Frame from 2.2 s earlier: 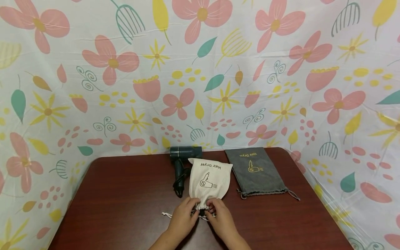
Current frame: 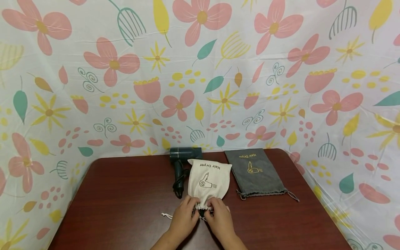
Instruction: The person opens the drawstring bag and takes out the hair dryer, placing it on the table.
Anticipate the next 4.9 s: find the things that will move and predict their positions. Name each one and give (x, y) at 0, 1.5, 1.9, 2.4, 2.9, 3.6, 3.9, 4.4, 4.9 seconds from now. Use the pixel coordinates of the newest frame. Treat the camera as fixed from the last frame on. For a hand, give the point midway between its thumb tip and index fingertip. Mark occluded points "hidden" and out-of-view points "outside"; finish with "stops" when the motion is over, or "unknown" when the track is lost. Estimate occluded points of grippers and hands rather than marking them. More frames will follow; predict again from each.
left hand: (205, 206) (203, 206) (204, 207) (204, 206) (203, 206) (202, 206) (200, 204) (198, 203) (196, 203)
right hand: (214, 209) (217, 210) (215, 209) (217, 209) (218, 210) (220, 209) (222, 209) stops

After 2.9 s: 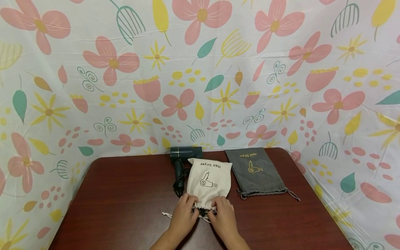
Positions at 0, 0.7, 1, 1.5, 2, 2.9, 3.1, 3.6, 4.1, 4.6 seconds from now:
left hand: (204, 206) (202, 205) (201, 203) (198, 203) (196, 202) (196, 203) stops
right hand: (219, 209) (221, 209) (222, 209) (224, 209) (225, 208) (226, 209) (228, 208) (229, 208) (230, 209) (233, 209)

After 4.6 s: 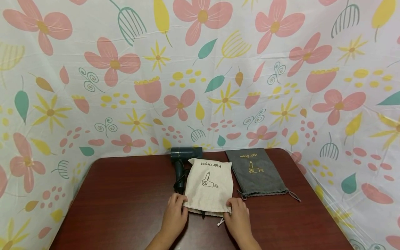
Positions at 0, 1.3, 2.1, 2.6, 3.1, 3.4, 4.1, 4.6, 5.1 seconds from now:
white hair dryer with black cord: (203, 215) (203, 215) (203, 215) (203, 215) (203, 215) (203, 215) (199, 206) stops
left hand: (193, 204) (192, 205) (202, 214) (205, 210) (206, 204) stops
right hand: (234, 210) (233, 210) (228, 210) (226, 208) (222, 209) (220, 209) (230, 197) (233, 188) (234, 185)

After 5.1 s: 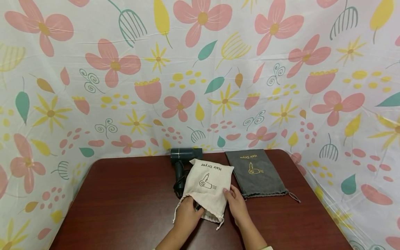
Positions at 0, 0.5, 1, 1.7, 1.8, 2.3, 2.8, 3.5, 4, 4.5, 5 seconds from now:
beige drawstring bag: (208, 185) (207, 189) (207, 190) (208, 190) (208, 190) (208, 190) (210, 190) (211, 188) (213, 188) (215, 190) (215, 191)
white hair dryer with black cord: (197, 206) (195, 208) (193, 209) (190, 210) (189, 211) (188, 211) (187, 210) stops
left hand: (207, 203) (207, 202) (206, 204) (204, 206) (204, 206) (204, 205) (205, 205) (202, 204) (201, 205) (197, 206) (196, 209)
right hand: (234, 186) (236, 183) (238, 181) (241, 178) (241, 178) (242, 178) (244, 176) (246, 174) (250, 172) stops

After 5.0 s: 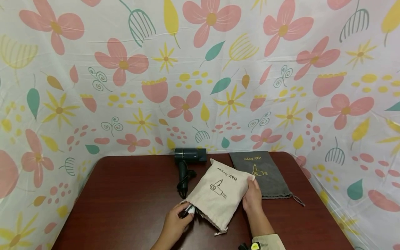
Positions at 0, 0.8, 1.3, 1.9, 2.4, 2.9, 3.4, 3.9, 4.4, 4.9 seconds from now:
left hand: (199, 209) (200, 204) (203, 203) (205, 202) (205, 201) (208, 203) (204, 199) stops
right hand: (256, 174) (256, 175) (256, 175) (255, 174) (254, 175) (252, 175) (248, 174) (241, 176) stops

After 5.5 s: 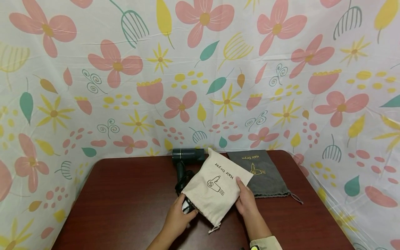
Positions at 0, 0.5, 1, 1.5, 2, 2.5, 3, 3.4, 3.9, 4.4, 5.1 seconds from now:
beige drawstring bag: (216, 187) (217, 186) (218, 185) (218, 185) (220, 184) (222, 183) (223, 183) (224, 183) stops
right hand: (242, 176) (243, 175) (245, 174) (245, 174) (247, 172) (250, 172) (252, 171) stops

